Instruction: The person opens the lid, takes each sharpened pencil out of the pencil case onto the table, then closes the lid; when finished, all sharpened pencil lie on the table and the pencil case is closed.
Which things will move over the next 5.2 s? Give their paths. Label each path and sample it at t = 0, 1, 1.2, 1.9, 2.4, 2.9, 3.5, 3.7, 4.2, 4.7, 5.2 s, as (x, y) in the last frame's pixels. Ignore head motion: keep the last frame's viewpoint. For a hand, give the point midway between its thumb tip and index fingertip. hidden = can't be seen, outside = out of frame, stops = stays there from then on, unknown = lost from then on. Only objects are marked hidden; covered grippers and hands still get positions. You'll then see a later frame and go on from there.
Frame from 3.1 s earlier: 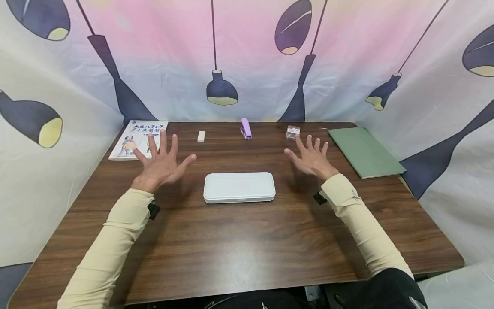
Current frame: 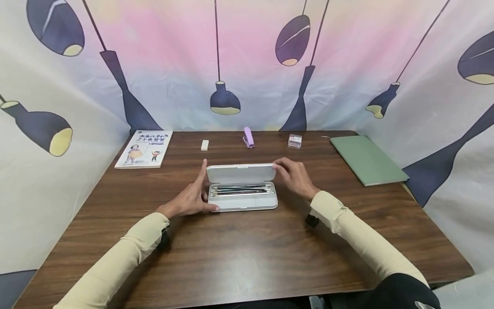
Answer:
black pencil with white markings: hidden hidden hidden hidden (258, 187) (268, 187) (310, 178) (316, 181) (318, 189) (316, 191) (326, 194)
right hand: (267, 166) (270, 166) (265, 182) (261, 189) (263, 187) (273, 183) (319, 176) (328, 179) (327, 185) (326, 187) (308, 173)

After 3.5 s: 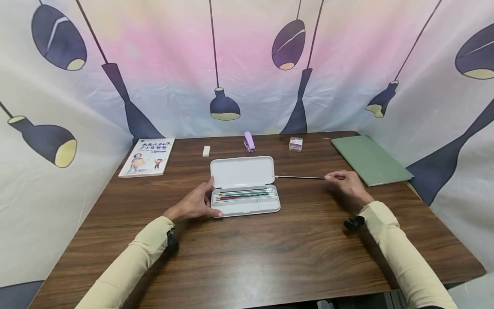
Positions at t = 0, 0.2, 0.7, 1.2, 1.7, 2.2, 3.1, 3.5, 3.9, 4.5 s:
black pencil with white markings: (302, 178) (310, 181) (312, 189) (311, 191) (315, 193) stops
teal green pencil: hidden hidden hidden hidden hidden hidden hidden (244, 193) (251, 189) (272, 182)
right hand: (320, 178) (330, 180) (329, 187) (328, 188) (309, 174) (267, 189) (262, 194) (263, 193) (272, 184) (291, 181)

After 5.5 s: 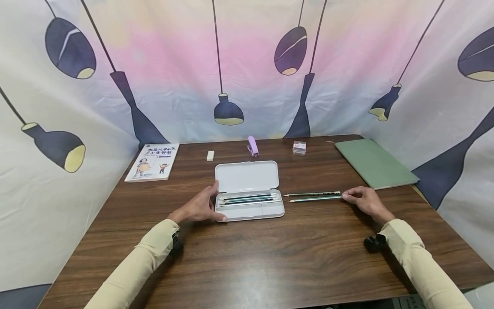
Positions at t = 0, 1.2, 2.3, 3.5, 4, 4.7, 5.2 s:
teal green pencil: (316, 199) (327, 199) stops
dark gray pencil: hidden hidden hidden (251, 195) (258, 189) (295, 181) (322, 199)
right hand: (338, 195) (312, 181) (267, 197) (270, 195) (277, 187) (315, 182) (343, 197)

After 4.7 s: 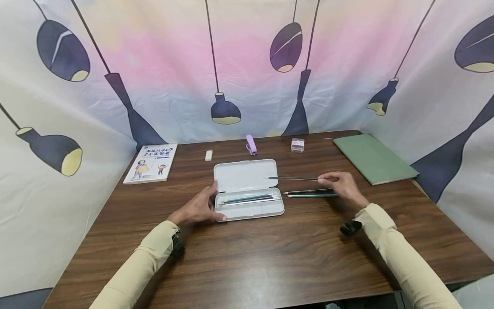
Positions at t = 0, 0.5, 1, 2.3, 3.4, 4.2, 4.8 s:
dark gray pencil: (293, 179) (319, 197) (320, 201) (331, 202) stops
dark blue pencil: hidden hidden hidden hidden hidden (256, 191) (277, 175)
right hand: (313, 179) (342, 193) (342, 198) (265, 188) (265, 199) (269, 189) (291, 178)

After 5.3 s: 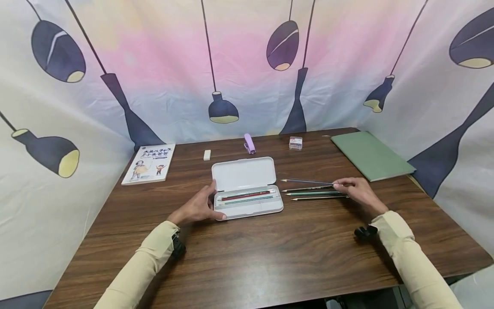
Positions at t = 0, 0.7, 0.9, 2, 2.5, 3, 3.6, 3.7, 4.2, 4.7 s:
dark blue pencil: (310, 182) (321, 201) stops
teal striped pencil: hidden hidden hidden hidden hidden hidden (250, 199) (250, 199) (259, 186) (269, 184)
right hand: (329, 184) (340, 199) (339, 199) (278, 180) (263, 188) (261, 195) (264, 198) (264, 197) (270, 188) (279, 185)

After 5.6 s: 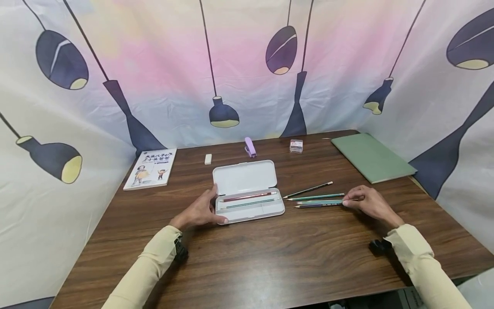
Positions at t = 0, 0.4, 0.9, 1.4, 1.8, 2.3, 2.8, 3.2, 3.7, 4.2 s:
teal striped pencil: (320, 203) (326, 209) (328, 210) (348, 208) stops
red pencil: (248, 197) (248, 197) (248, 197) (248, 197) (248, 197) (249, 200) (250, 200) (250, 205) (256, 194) (276, 186)
right hand: (339, 202) (343, 207) (340, 206) (299, 183) (268, 191) (265, 198) (268, 202) (269, 203) (275, 191) (295, 184)

